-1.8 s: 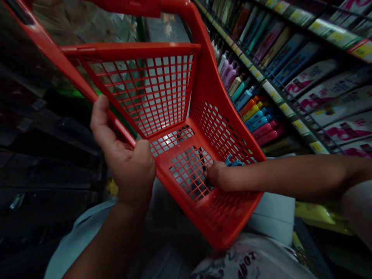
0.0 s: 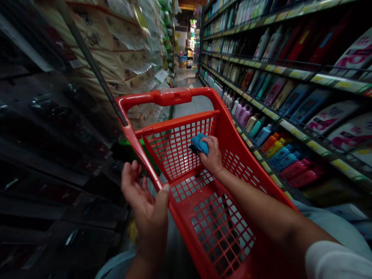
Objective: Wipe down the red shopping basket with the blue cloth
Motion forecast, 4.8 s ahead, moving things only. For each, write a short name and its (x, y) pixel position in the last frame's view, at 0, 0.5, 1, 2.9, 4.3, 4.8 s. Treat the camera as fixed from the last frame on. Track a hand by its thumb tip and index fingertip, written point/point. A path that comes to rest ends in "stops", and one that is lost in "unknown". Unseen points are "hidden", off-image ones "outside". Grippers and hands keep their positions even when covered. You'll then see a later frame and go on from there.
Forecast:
red shopping basket cart: (195, 186) (193, 189) (196, 185) hidden (209, 188) (211, 187)
blue cloth: (199, 144) (180, 145) (196, 136) (227, 162) (264, 176) (252, 204)
left hand: (167, 182)/(129, 162) (160, 165)/(131, 143) (159, 167)/(130, 144) unknown
right hand: (201, 149)/(201, 139) (185, 154)/(178, 141) (194, 147)/(192, 136) (211, 174)/(210, 173) (256, 202)/(253, 206) unknown

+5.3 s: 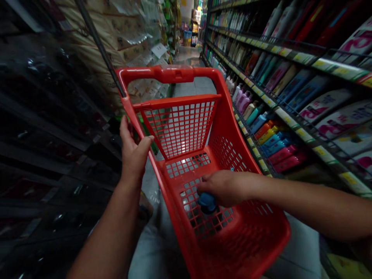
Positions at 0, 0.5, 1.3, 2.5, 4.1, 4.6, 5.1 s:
red shopping basket cart: (196, 157) (198, 154) (198, 154) (202, 162) (196, 150) hidden hidden
blue cloth: (207, 201) (250, 194) (243, 218) (275, 212) (235, 142) (234, 122) (242, 135)
right hand: (218, 206)/(204, 199) (257, 195)/(228, 169) (247, 233)/(246, 183) (292, 265)/(303, 276) (258, 223)/(257, 237) unknown

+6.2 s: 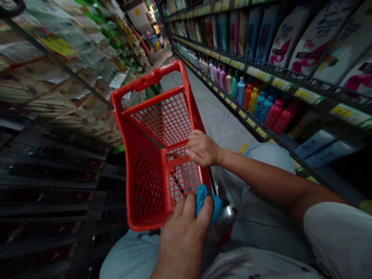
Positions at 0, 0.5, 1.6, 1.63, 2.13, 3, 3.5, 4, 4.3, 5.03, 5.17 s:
red shopping basket cart: (166, 151) (161, 145) (160, 148) (160, 148) (156, 138) (169, 131) (179, 119) (179, 115) (179, 113) (185, 111) (184, 110)
blue cloth: (208, 203) (178, 203) (176, 212) (174, 211) (149, 192) (130, 178) (132, 162) (202, 122) (205, 135) (209, 128) (206, 140)
left hand: (199, 219)/(208, 198) (175, 218)/(177, 197) (174, 221)/(171, 204) (173, 219)/(169, 202) (155, 197)/(149, 184) (131, 185)/(133, 174) (136, 165)/(135, 157) (205, 128)/(205, 114) (204, 137)/(209, 129) (215, 133)/(222, 126) (216, 146)/(222, 143)
right hand: (184, 154)/(193, 159) (168, 158)/(175, 162) (175, 159)/(183, 166) (174, 159)/(182, 166) (150, 158)/(160, 161) (195, 118)/(195, 101) (238, 63)/(254, 34) unknown

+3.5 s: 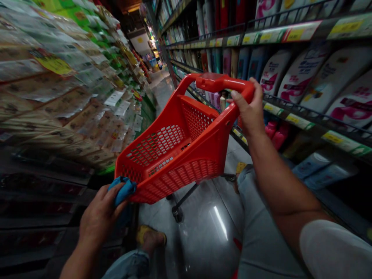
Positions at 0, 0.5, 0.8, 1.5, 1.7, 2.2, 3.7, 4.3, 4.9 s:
red shopping basket cart: (180, 143) (180, 140) (181, 138) (187, 137) (186, 136) (189, 132) hidden (181, 138) (180, 144)
blue cloth: (123, 191) (204, 147) (207, 159) (211, 152) (206, 162) (202, 175) (166, 182) (215, 177) (141, 218)
left hand: (127, 195)/(126, 184) (207, 153)/(208, 139) (206, 162)/(211, 153) (217, 157)/(224, 151) (218, 170)/(223, 166) (215, 186)/(214, 183) (170, 184)/(164, 180) (201, 172)/(199, 172) (127, 214)/(120, 216)

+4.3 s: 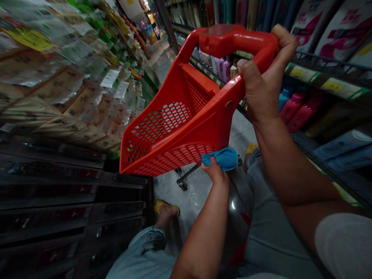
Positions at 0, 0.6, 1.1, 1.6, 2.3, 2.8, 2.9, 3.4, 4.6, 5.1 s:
red shopping basket cart: (183, 120) (183, 126) (179, 138) (137, 183) (154, 189) (151, 182) (145, 187) (144, 187) hidden (152, 176)
blue cloth: (222, 160) (151, 198) (162, 215) (163, 220) (146, 219) (161, 221) (170, 224) (164, 212) (181, 217) (178, 225)
left hand: (208, 155)/(205, 155) (138, 195)/(132, 197) (147, 213)/(143, 211) (152, 218)/(149, 213) (137, 216)/(135, 212) (155, 219)/(149, 215) (164, 219)/(157, 215) (157, 208)/(152, 205) (175, 203)/(169, 194) (179, 216)/(169, 204)
right hand: (242, 67)/(274, 31) (252, 56)/(261, 25) (128, 173)/(123, 165) (134, 223)/(156, 219) (175, 234)/(184, 239) (169, 223)/(189, 223) (158, 227)/(181, 225) (155, 242)/(178, 225) unknown

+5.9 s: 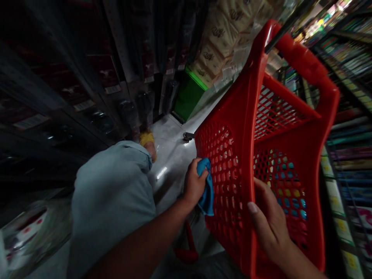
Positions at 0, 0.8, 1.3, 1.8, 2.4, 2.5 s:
red shopping basket cart: (259, 159) (259, 160) (252, 158) stops
blue cloth: (205, 184) (208, 173) (202, 169) (212, 172) (201, 164) (194, 161)
left hand: (206, 170)/(206, 161) (212, 164)/(213, 151) (202, 155)/(197, 146) (211, 153)/(206, 143) (201, 157)/(197, 147) (196, 153)/(193, 146)
right hand: (248, 203)/(245, 179) (246, 223)/(246, 192) (240, 244)/(246, 202) unknown

